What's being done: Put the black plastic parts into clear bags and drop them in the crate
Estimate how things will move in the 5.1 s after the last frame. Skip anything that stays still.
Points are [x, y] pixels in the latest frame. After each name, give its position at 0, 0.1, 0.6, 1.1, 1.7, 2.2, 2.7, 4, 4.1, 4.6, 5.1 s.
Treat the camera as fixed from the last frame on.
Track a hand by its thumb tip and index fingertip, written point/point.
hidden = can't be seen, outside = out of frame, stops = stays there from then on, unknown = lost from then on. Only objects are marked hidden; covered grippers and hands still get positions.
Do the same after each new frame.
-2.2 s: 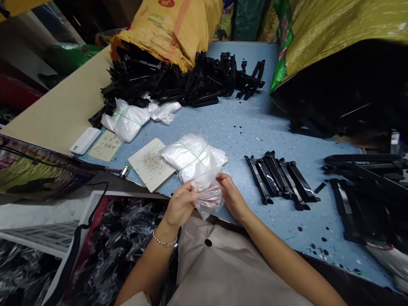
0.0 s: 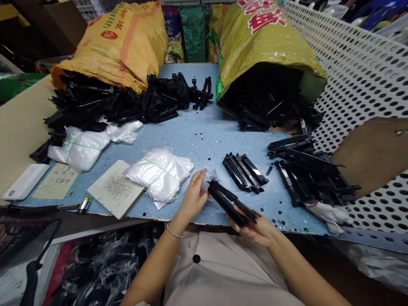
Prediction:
small clear plastic bag: [211, 178] [212, 178] [185, 212] hidden hidden hidden hidden hidden hidden hidden hidden
set of long black plastic parts: [231, 204] [231, 200] [185, 221] hidden hidden hidden hidden hidden hidden hidden hidden
set of long black plastic parts: [237, 172] [237, 172] [237, 172] [215, 189] [219, 191] [222, 191] [227, 194] [236, 204] [237, 194] [206, 194] [129, 262]
small clear plastic bag: hidden hidden hidden hidden hidden hidden [173, 186] [226, 165] [225, 167] [202, 187] [127, 282]
left hand: [206, 190]/[208, 171] [205, 194]/[209, 173] [189, 234]/[197, 217] [158, 276]/[155, 278] [135, 164]/[134, 165] [160, 191]/[162, 187] [170, 182]/[170, 184] [210, 188]/[212, 169] [210, 194]/[215, 174] [207, 222]/[214, 203] [135, 262]/[140, 247]
right hand: [233, 207]/[229, 218] [231, 203]/[226, 215] [216, 207]/[207, 202] [229, 188]/[216, 190] [222, 194]/[221, 184] [221, 192]/[223, 185] [228, 197]/[227, 195] [240, 210]/[223, 216] [237, 200]/[227, 201] [211, 204]/[213, 206] [165, 256]/[162, 262]

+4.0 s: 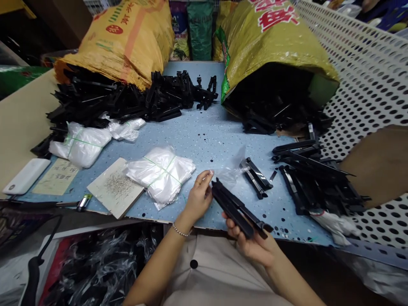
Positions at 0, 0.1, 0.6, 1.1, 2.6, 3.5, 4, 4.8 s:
set of long black plastic parts: [239, 210] [240, 200] [208, 199] [124, 268] hidden hidden hidden hidden
small clear plastic bag: [229, 168] [229, 171] [205, 191] [124, 286] hidden hidden hidden hidden
set of long black plastic parts: [257, 177] [257, 177] [257, 177] [257, 177] [255, 176] [216, 182] [224, 182] [245, 185]
small clear plastic bag: hidden hidden hidden hidden [135, 167] [199, 182] [205, 183] [221, 182]
left hand: [212, 191]/[215, 173] [212, 198]/[218, 178] [208, 227]/[217, 209] [133, 266]/[138, 249] [131, 159]/[127, 166] [189, 189]/[191, 186] [202, 187]/[207, 188] [208, 192]/[219, 182]
right hand: [243, 217]/[225, 221] [240, 206]/[229, 206] [213, 209]/[215, 211] [164, 263]/[160, 269] [257, 181]/[263, 178] [216, 194]/[208, 192] [222, 194]/[215, 191] [243, 196]/[236, 196]

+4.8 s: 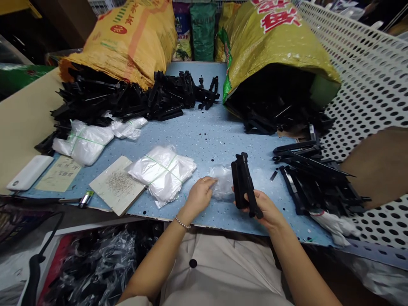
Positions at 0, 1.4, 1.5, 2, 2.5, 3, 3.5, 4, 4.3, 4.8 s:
bundle of clear bags with green band: [162, 173] [162, 173] [162, 173] [162, 173] [161, 175] [168, 173] [178, 172] [166, 182] [166, 180] [159, 178]
square speckled white board: [118, 184] [118, 184] [118, 184] [118, 184] [118, 184] [115, 184] [120, 183] [120, 183] [121, 178] [85, 172]
set of long black plastic parts: [245, 184] [205, 191] [152, 234] hidden hidden hidden hidden hidden hidden hidden
small clear plastic bag: [221, 182] [211, 181] [185, 196] [99, 260] hidden hidden hidden hidden hidden hidden
left hand: [208, 191]/[219, 181] [228, 226]/[236, 210] [202, 239]/[210, 220] [95, 258]/[103, 250] [154, 218]/[149, 199] [126, 209]/[119, 203] [111, 209]/[105, 208] [104, 208]/[101, 214] [116, 196]/[115, 196] [78, 201]/[78, 201]
right hand: [242, 195]/[235, 196] [226, 210]/[227, 198] [218, 220]/[215, 212] [195, 213]/[197, 209] [175, 171]/[175, 170] [177, 198]/[160, 180] [158, 190]/[155, 179] [160, 215]/[149, 197] [159, 216]/[148, 196] [140, 205]/[137, 189]

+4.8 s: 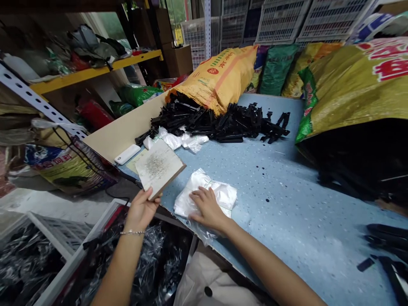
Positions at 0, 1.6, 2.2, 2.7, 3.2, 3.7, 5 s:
bundle of clear bags with green band: [206, 195] hidden [196, 205] stops
square speckled white board: [159, 167] [173, 177] stops
set of long black plastic parts: hidden [226, 118] [250, 147] [265, 174] [287, 286] [287, 269] [277, 217]
set of long black plastic parts: hidden hidden [279, 175] [292, 178] stops
left hand: [156, 191]/[154, 190] [226, 132]/[211, 132] [237, 162]/[230, 152] [256, 193]/[248, 179] [282, 267]/[272, 252] [276, 242]/[271, 240] [272, 216]/[261, 202]

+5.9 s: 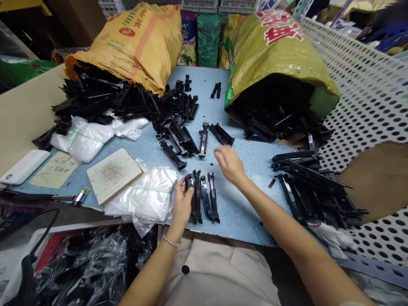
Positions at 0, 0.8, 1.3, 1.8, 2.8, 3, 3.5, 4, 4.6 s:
set of long black plastic parts: [199, 197] [234, 207] stops
set of long black plastic parts: [221, 134] [205, 197] [184, 187] [214, 201] stops
set of long black plastic parts: [203, 139] [203, 139] [203, 139] [203, 151] [185, 190] [185, 202] [205, 204] [208, 207] [213, 212]
set of long black plastic parts: hidden hidden hidden hidden hidden hidden [189, 135] [212, 186] [197, 197]
left hand: [193, 187]/[186, 177] [212, 190]/[204, 175] [187, 182]/[189, 182] [190, 182]/[191, 173] unknown
right hand: [216, 156]/[215, 157] [213, 178]/[214, 173] [200, 192]/[205, 200] [208, 160]/[204, 167] [199, 207]/[203, 220] [199, 161]/[199, 165] [194, 142]/[192, 132] [218, 192]/[206, 201] [212, 189]/[211, 194]

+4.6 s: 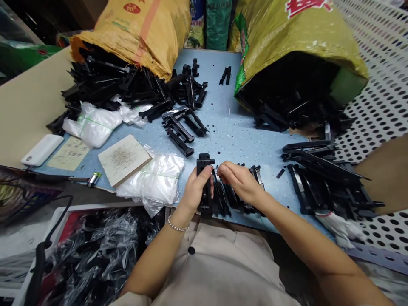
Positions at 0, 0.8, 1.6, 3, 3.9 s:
set of long black plastic parts: [256, 181] [247, 178] [258, 178] stops
set of long black plastic parts: [239, 194] [234, 183] [243, 177] stops
set of long black plastic parts: [221, 197] [217, 184] [227, 174] stops
set of long black plastic parts: [205, 183] hidden [206, 180] [193, 170] [223, 196]
small clear plastic bag: hidden hidden hidden [175, 183] [211, 154]
right hand: [221, 175]/[219, 181] [244, 183]/[248, 169] [214, 202]/[210, 187] [201, 183]/[196, 184] [233, 199]/[212, 212]

